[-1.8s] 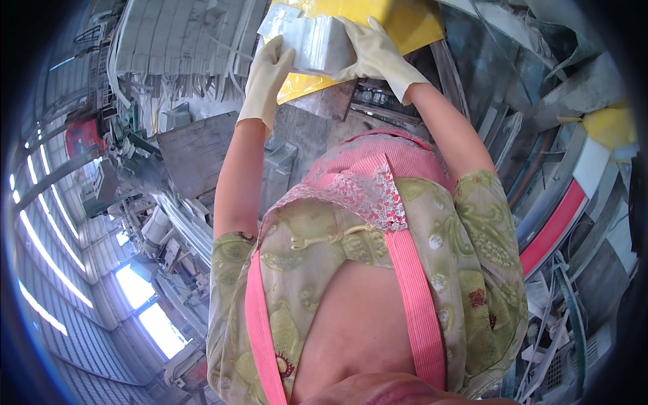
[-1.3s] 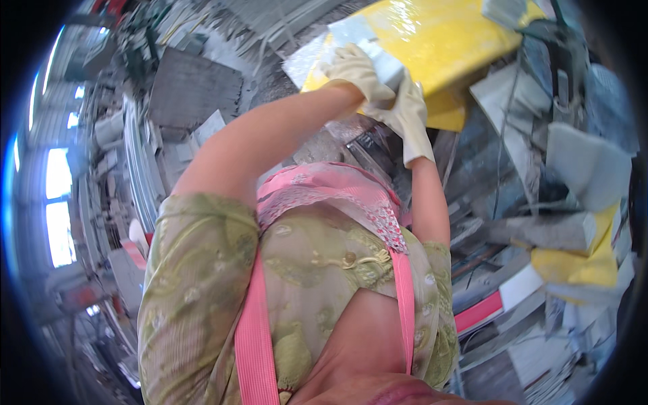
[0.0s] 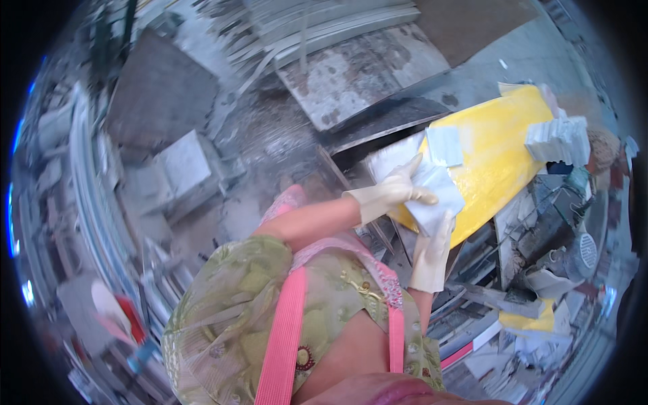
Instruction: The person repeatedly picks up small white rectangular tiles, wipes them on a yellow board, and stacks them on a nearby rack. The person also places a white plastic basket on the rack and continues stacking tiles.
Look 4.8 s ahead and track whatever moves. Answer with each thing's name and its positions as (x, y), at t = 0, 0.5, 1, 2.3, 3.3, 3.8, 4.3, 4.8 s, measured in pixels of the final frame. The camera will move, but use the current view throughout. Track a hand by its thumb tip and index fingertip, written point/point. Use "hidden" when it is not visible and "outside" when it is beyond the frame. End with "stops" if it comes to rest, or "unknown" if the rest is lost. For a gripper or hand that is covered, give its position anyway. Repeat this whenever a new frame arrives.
stack of white square tiles: (435, 197) (328, 71) (296, 18) (426, 25) (413, 2) stops
left hand: (433, 200)/(417, 153) (324, 64)/(310, 49) (290, 11)/(282, 12) (389, 25)/(388, 18) (388, 25)/(392, 23) stops
right hand: (450, 211)/(449, 195) (348, 77)/(338, 78) (307, 9)/(305, 17) (442, 23)/(434, 29) (412, 7)/outside stops

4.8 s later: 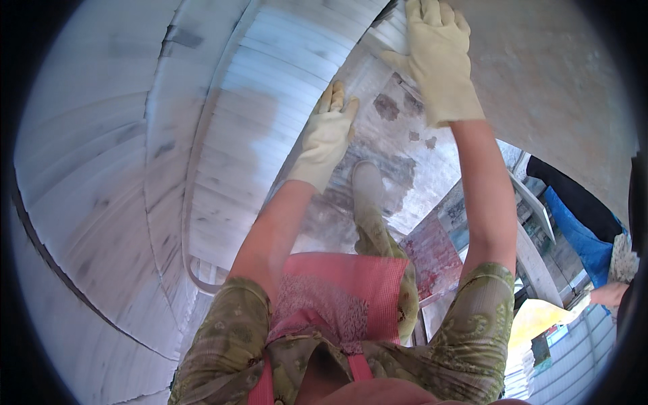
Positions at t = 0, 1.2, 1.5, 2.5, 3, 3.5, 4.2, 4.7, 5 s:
stack of white square tiles: (394, 30) (436, 39) (446, 41) (425, 25) (429, 39) (398, 39) (389, 27) (409, 31) (401, 40)
left hand: (347, 127)/(354, 103) (411, 30)/outside (398, 23)/(396, 12) outside (402, 7)/outside (318, 35)/outside (330, 37)/outside (329, 38)/outside (323, 38)/outside
right hand: (395, 44)/outside (428, 56)/(433, 38) (427, 53)/(434, 31) (434, 19)/(410, 32) (443, 24)/(426, 30) (425, 39)/(417, 35) (371, 45)/outside (400, 58)/(443, 21) (405, 67)/(443, 29)

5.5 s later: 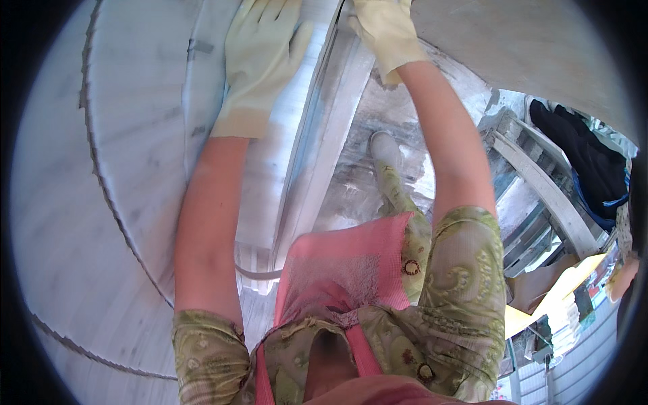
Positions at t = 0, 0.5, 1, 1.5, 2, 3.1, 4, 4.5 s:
right hand: (353, 12)/outside (401, 22)/(413, 5) outside outside outside/(390, 2) outside outside outside/(403, 1)

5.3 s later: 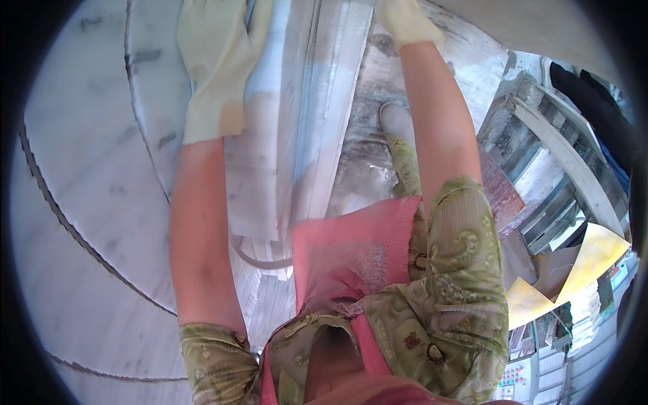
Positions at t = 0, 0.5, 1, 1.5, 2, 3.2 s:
left hand: outside (312, 54)/(288, 15) (314, 278)/(315, 271) (381, 328)/(368, 322) (447, 379)/(453, 377) (498, 352)/(501, 346)
right hand: outside (426, 249)/(428, 249) (388, 284)/(389, 284) (406, 310)/(397, 310) (435, 304)/(434, 300) (492, 309)/(506, 311)

